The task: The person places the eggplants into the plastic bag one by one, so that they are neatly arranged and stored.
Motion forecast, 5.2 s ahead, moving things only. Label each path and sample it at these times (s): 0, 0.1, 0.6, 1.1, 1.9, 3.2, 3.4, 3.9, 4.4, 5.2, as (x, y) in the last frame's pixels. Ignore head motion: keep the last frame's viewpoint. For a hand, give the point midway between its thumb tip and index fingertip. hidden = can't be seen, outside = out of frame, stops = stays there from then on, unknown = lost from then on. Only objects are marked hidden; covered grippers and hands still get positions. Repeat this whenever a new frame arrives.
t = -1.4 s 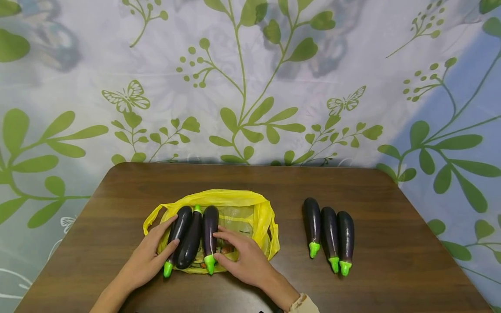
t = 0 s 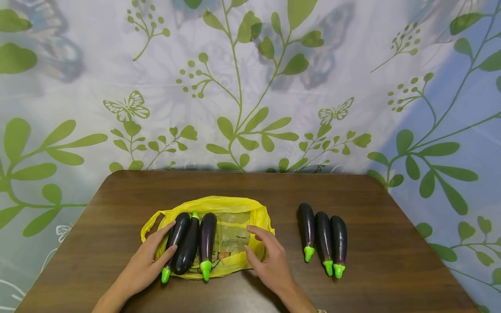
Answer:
dark purple eggplant with green stem: (307, 230) (307, 230) (307, 230) (307, 230) (307, 230) (301, 225) (300, 225) (297, 225) (291, 225) (289, 223)
right hand: (250, 238) (253, 238) (269, 233) (285, 226) (295, 223) (302, 225) (303, 224) (302, 225) (298, 224) (297, 224)

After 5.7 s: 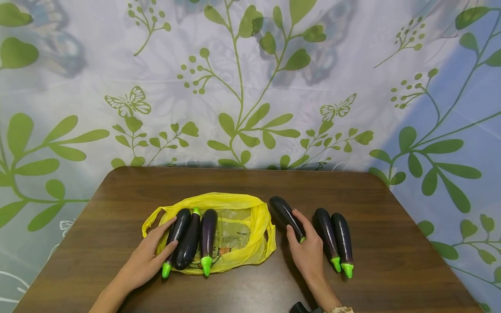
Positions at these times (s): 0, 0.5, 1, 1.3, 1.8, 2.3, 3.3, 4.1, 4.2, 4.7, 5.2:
dark purple eggplant with green stem: (287, 218) (283, 217) (275, 218) (272, 218) (267, 218) (256, 221) (244, 224) (232, 228) (232, 227) (230, 234) (227, 236)
right hand: (295, 220) (290, 219) (284, 220) (281, 221) (275, 222) (264, 225) (251, 226) (240, 233) (239, 233) (237, 238) (235, 243)

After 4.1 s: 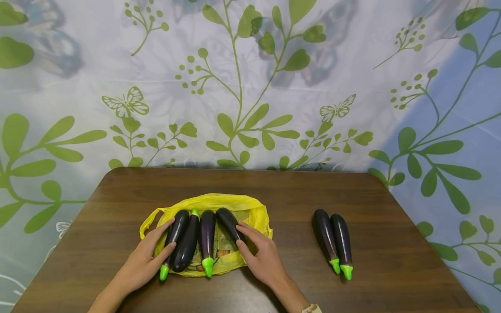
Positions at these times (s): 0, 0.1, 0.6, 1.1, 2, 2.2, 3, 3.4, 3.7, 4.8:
right hand: (238, 234) (238, 235) (236, 240) (233, 245) (239, 241) (244, 240) (259, 238) (268, 237) (277, 237) (289, 233)

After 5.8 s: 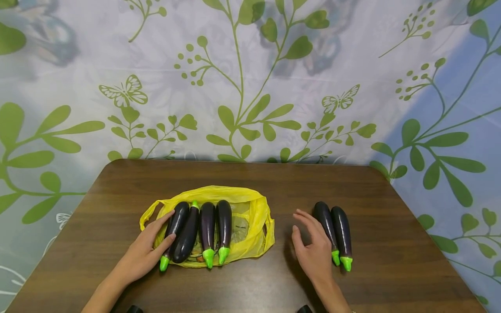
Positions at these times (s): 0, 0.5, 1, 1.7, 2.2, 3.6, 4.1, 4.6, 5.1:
dark purple eggplant with green stem: (326, 230) (326, 230) (326, 230) (326, 230) (325, 226) (319, 227) (315, 226) stops
right hand: (298, 222) (304, 222) (312, 219) (318, 219) (321, 221) (318, 221) (315, 221) (312, 221) (310, 222)

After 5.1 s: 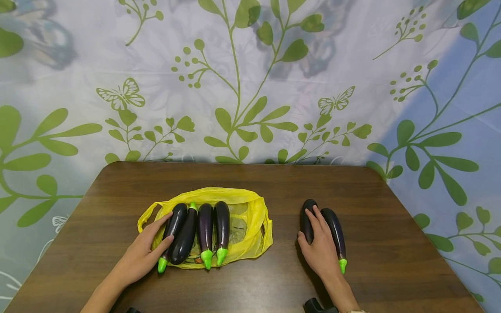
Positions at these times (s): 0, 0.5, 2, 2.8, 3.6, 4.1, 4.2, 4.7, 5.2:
dark purple eggplant with green stem: (309, 225) hidden (305, 225) (303, 225) (303, 224) (303, 224) (303, 224) (302, 222) (293, 221)

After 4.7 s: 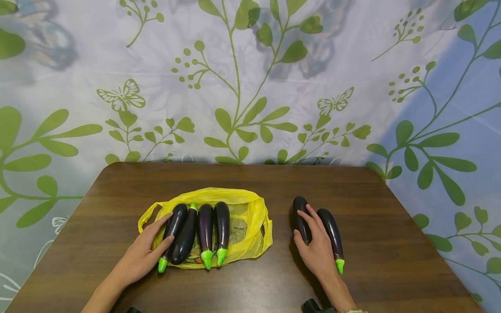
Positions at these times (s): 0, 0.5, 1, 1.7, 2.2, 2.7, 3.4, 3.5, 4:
dark purple eggplant with green stem: (302, 223) (293, 222) (284, 222) (278, 221) (273, 221) (261, 222) (254, 224) (252, 224) (246, 226)
right hand: (301, 222) (291, 224) (282, 225) (278, 223) (274, 224) (262, 226) (254, 227) (253, 226) (248, 227)

